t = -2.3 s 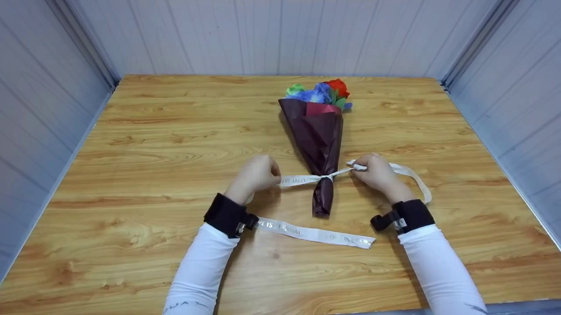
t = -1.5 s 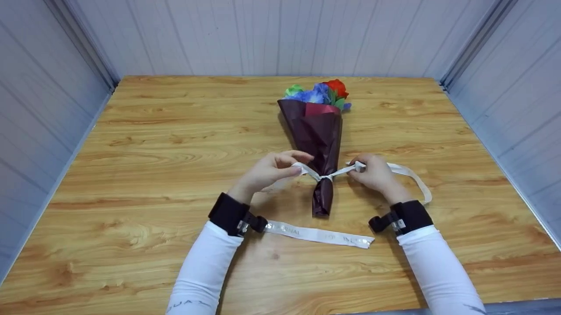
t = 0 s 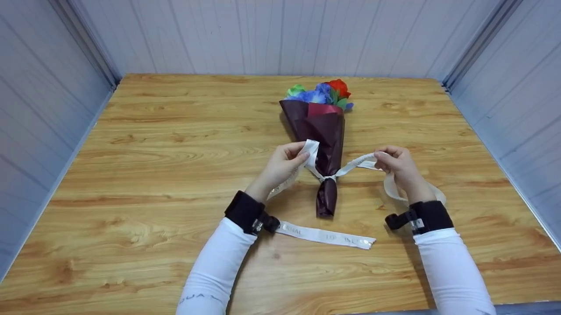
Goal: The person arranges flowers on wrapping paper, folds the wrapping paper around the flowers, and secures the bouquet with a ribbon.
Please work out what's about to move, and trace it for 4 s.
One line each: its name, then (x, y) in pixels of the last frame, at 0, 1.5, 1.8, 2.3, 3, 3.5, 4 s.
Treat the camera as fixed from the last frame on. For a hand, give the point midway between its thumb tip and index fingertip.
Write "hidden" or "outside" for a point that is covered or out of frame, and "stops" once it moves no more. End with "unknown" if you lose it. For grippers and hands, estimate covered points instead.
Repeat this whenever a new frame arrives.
left hand: (310, 148) (310, 152) (311, 154) (315, 156) (303, 147) (303, 158) (304, 143)
right hand: (371, 153) (308, 155) (316, 143) (307, 151) (318, 148) (317, 151) (322, 150)

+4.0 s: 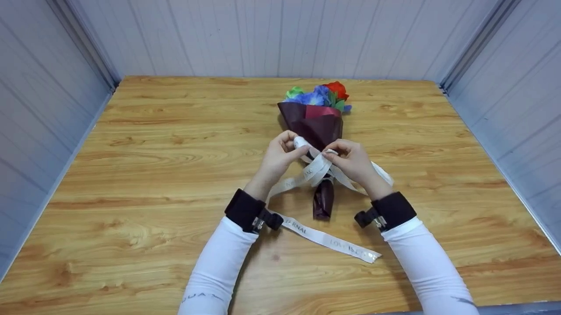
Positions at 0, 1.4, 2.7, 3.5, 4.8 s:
left hand: (302, 144) (275, 133) (354, 220) (317, 154) (316, 154)
right hand: (320, 152) (325, 151) (327, 147) (322, 150) (300, 178)

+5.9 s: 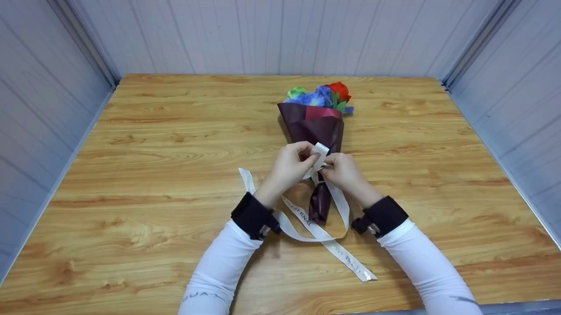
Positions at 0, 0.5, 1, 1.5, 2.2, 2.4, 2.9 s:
white printed ribbon: (316, 173) (318, 172) (323, 169) (324, 167) (321, 168) (322, 166) (325, 162)
right hand: (318, 170) (320, 171) (326, 158) (328, 155) (324, 157) (326, 150) (332, 150)

